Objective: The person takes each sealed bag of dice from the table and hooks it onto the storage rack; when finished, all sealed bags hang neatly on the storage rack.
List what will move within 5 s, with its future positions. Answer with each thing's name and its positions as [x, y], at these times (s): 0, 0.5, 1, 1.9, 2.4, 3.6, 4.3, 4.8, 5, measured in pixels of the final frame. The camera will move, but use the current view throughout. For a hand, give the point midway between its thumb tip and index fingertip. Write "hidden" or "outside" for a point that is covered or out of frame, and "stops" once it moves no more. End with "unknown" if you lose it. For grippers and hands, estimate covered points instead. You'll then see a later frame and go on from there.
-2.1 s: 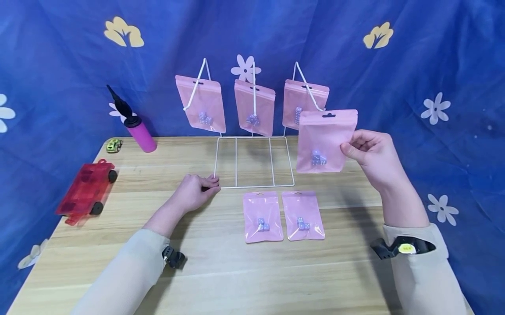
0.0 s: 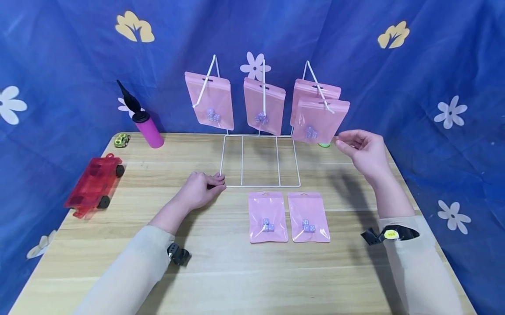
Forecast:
pink sealed bag of dice: [309, 217] [309, 217] [309, 217] [310, 215] [312, 210] [305, 171] [274, 149] [263, 139] [263, 137]
right hand: [324, 138] [324, 172] [314, 197] [310, 212] [315, 210] [309, 175] [282, 154] [270, 145] [269, 142]

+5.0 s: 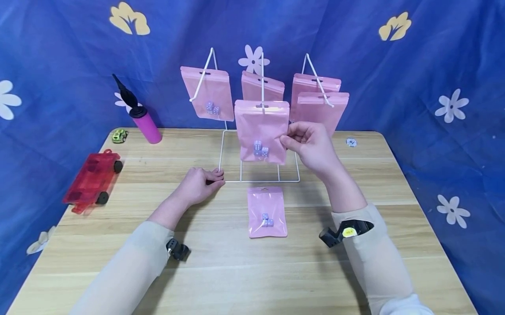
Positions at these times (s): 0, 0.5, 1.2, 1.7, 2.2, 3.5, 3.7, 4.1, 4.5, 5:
pink sealed bag of dice: [262, 132] [261, 122] [263, 116] stops
pink sealed bag of dice: [267, 212] [267, 212] [267, 212] [267, 212] [267, 212] [270, 207] [270, 206] [270, 196] [266, 173] [240, 153]
right hand: [268, 138] [265, 130] [273, 138] [282, 170] [280, 194] [271, 201] [271, 201] [272, 193] [270, 170] [247, 149]

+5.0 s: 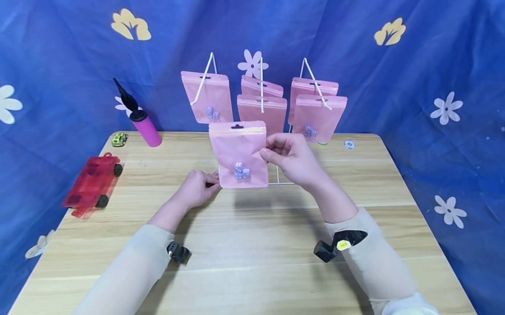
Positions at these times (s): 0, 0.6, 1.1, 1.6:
pink sealed bag of dice: [240, 155] [203, 137] [194, 132] [200, 128]
right hand: [246, 151] [212, 133] [202, 130] [206, 126]

